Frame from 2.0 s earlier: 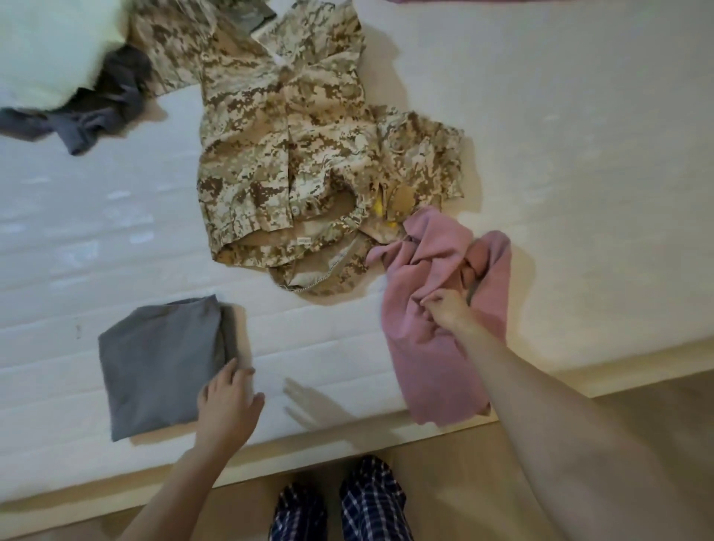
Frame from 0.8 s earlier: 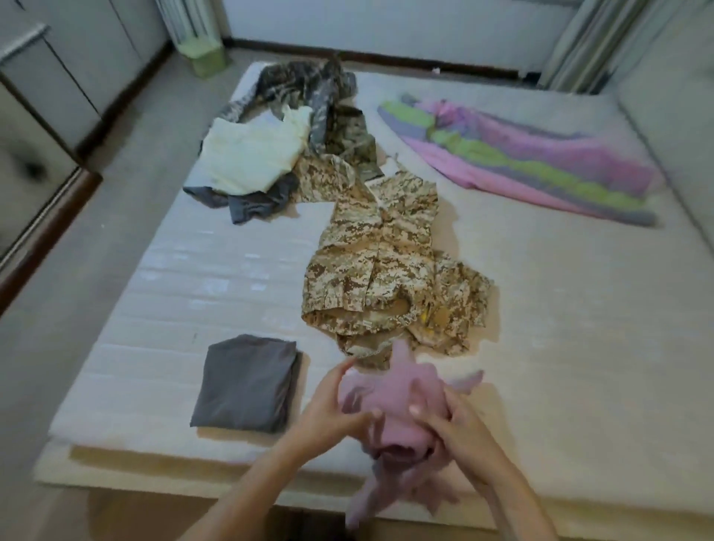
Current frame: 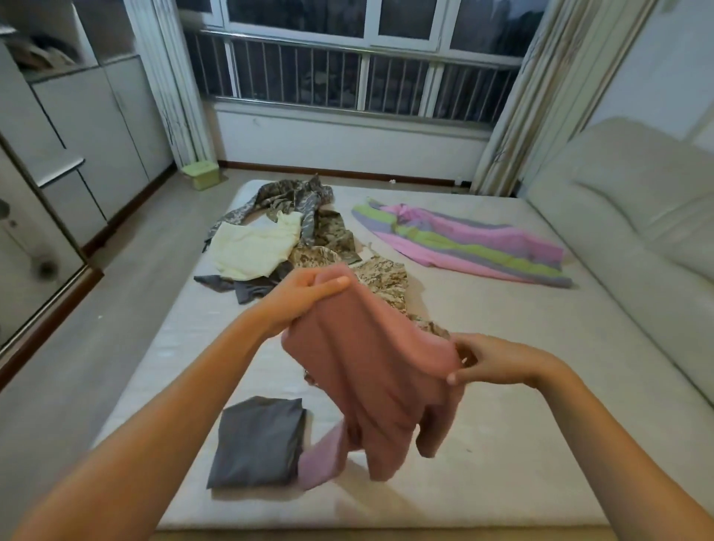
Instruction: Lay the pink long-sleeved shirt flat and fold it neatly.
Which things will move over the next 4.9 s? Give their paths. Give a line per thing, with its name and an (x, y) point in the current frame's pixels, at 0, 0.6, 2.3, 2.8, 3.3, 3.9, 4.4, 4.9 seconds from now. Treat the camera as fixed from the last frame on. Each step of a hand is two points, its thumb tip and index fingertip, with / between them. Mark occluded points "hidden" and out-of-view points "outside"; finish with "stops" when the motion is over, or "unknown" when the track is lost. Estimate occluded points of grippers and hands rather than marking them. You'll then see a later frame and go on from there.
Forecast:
pink long-sleeved shirt: (377, 368) (361, 353) (387, 403) (381, 429) (380, 431) (386, 415) (384, 421) (377, 447)
left hand: (347, 277)/(353, 283) (339, 299)/(319, 287) (317, 465)/(328, 464) (338, 389)/(320, 376) (350, 364)/(330, 372) (307, 362)/(318, 362) (285, 361)/(278, 358) (329, 483)/(307, 472)
right hand: (448, 378)/(436, 354) (411, 293)/(424, 290) (447, 485)/(439, 474) (443, 411)/(449, 408) (433, 379)/(445, 381) (476, 401)/(477, 399) (491, 399)/(491, 397) (427, 501)/(434, 499)

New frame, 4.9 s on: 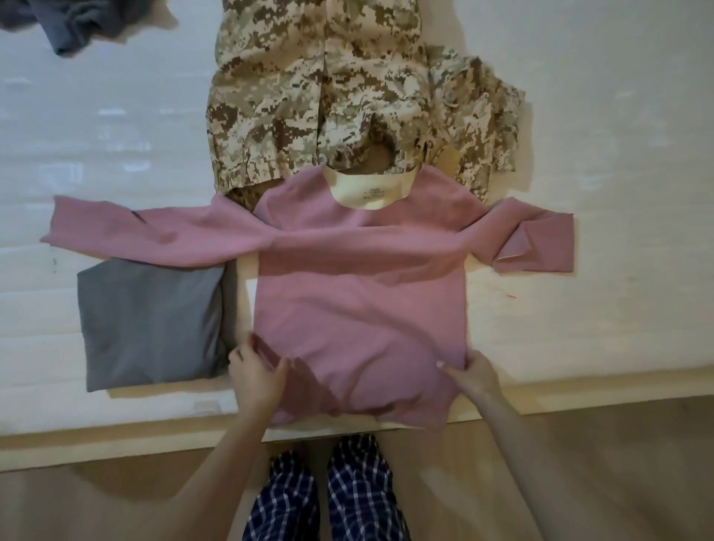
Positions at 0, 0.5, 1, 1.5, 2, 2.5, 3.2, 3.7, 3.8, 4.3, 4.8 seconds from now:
pink long-sleeved shirt: (363, 299) (365, 307) (363, 306) (368, 303) (361, 297) (357, 305) (357, 300) (357, 293) (355, 295) (356, 286) (325, 284)
left hand: (288, 361)/(254, 345) (266, 313)/(258, 305) (308, 191)/(304, 180) (368, 292)/(376, 266) (372, 312)/(380, 275) (340, 319)/(339, 285) (279, 224)/(277, 226) (286, 214)/(284, 232) (275, 210)/(274, 224) (119, 264)/(86, 264) (35, 207)/(35, 216)
right hand: (439, 366)/(448, 359) (463, 307)/(476, 294) (435, 192)/(437, 186) (532, 258)/(550, 255) (495, 242)/(519, 244) (665, 240)/(645, 250) (427, 230)/(436, 198) (435, 212)/(444, 209) (436, 205)/(447, 203) (313, 278)/(310, 239) (280, 283)/(281, 239)

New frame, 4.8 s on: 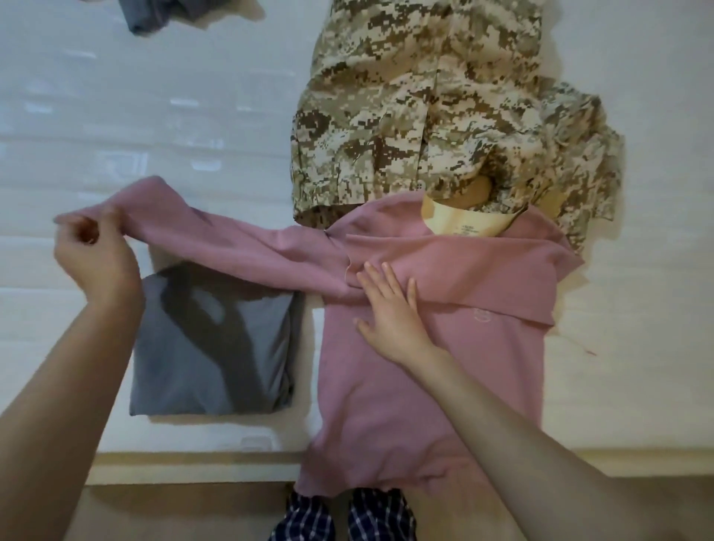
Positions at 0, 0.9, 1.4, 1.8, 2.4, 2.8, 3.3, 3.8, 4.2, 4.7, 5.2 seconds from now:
pink long-sleeved shirt: (435, 335) (429, 348) (428, 348) (428, 350) (457, 325) (429, 368) (437, 369) (437, 361) (464, 317) (475, 315) (452, 344)
left hand: (109, 207)/(108, 217) (342, 256)/(333, 238) (364, 247)/(349, 199) (383, 256)/(368, 241) (381, 204)/(375, 192) (339, 388)/(356, 358) (357, 273)/(345, 293) (374, 295)/(361, 258) (371, 238)/(380, 222) (393, 299)/(382, 285) (375, 409)/(377, 365)
right hand: (356, 315)/(360, 266) (518, 264)/(518, 275) (544, 268)/(577, 230) (540, 276)/(549, 266) (634, 244)/(619, 220) (529, 403)/(517, 366) (546, 305)/(559, 315) (520, 312)/(526, 268) (592, 272)/(587, 266) (607, 323)/(605, 299) (561, 407)/(550, 370)

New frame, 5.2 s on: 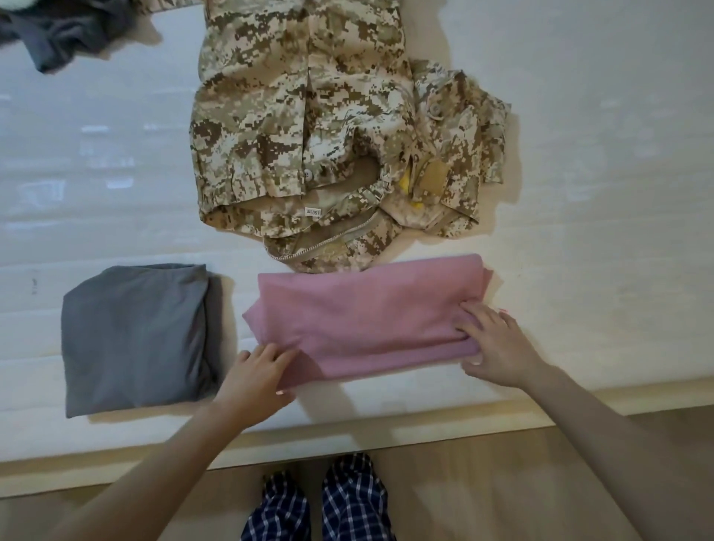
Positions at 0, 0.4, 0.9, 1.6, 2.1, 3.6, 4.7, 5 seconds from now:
pink long-sleeved shirt: (370, 318) (374, 320) (383, 297) (371, 354) (369, 363) (371, 352) (355, 357) (405, 361)
left hand: (293, 384)/(297, 345) (293, 296)/(285, 275) (267, 314)/(284, 277) (297, 365)/(296, 312) (298, 426)/(300, 428) (354, 360)/(352, 326) (285, 356)/(279, 348) (446, 411)/(442, 361)
right hand: (470, 361)/(462, 330) (439, 293)/(435, 254) (496, 324)/(501, 302) (435, 363)/(435, 312) (489, 407)/(495, 401) (388, 347)/(403, 315) (332, 342)/(343, 326) (435, 347)/(441, 348)

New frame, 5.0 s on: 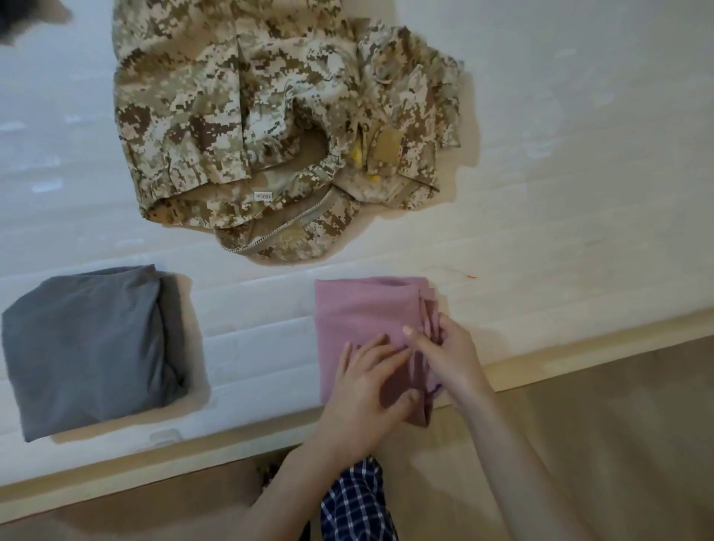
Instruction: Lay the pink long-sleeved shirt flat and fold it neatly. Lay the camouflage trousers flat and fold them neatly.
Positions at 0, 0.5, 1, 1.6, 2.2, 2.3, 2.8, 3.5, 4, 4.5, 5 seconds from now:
pink long-sleeved shirt: (371, 340) (383, 335) (380, 333) (357, 342) (57, 360) (63, 357) (52, 365) stops
tan camouflage trousers: (238, 89) (238, 89) (238, 89) (238, 89) (238, 89) (238, 89) (238, 89) (216, 59) (249, 90) (129, 61) (61, 217)
left hand: (414, 385)/(408, 336) (341, 320)/(311, 299) (359, 325)/(343, 285) (111, 398)/(84, 373) outside/(26, 376) (16, 382)/(29, 376) (104, 350)/(95, 315) (173, 266)/(139, 232) (231, 171)/(179, 121) outside outside
right hand: (400, 323)/(407, 323) (428, 310)/(448, 299) (384, 332)/(398, 295) (370, 351)/(376, 332) (94, 358)/(131, 334) (96, 357)/(139, 335) (163, 308)/(170, 276) (322, 136)/(314, 117) (334, 168)/(294, 148) outside unknown

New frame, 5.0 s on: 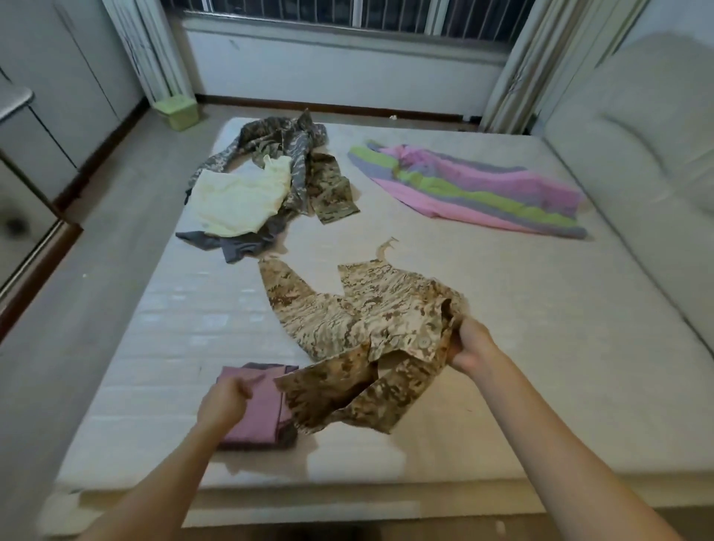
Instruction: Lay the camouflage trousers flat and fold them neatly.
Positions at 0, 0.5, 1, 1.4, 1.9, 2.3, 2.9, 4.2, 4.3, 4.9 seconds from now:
tan camouflage trousers: (368, 335) (386, 374) (418, 254) (378, 217) (466, 204) (412, 329) (381, 368) (376, 374) (378, 371) (380, 362)
left hand: (240, 390)/(250, 397) (435, 313)/(431, 265) (428, 18)/(421, 23) outside outside (365, 229)/(344, 220) (335, 389)/(321, 384) (352, 298)/(355, 297) (346, 297)/(349, 300) (374, 291)/(370, 281)
right hand: (444, 321)/(427, 317) (395, 251)/(412, 264) (490, 293)/(551, 223) (643, 178)/(661, 158) outside (483, 229)/(484, 220) (396, 391)/(416, 376) (387, 305)/(394, 286) (392, 296)/(393, 295) (407, 287)/(411, 294)

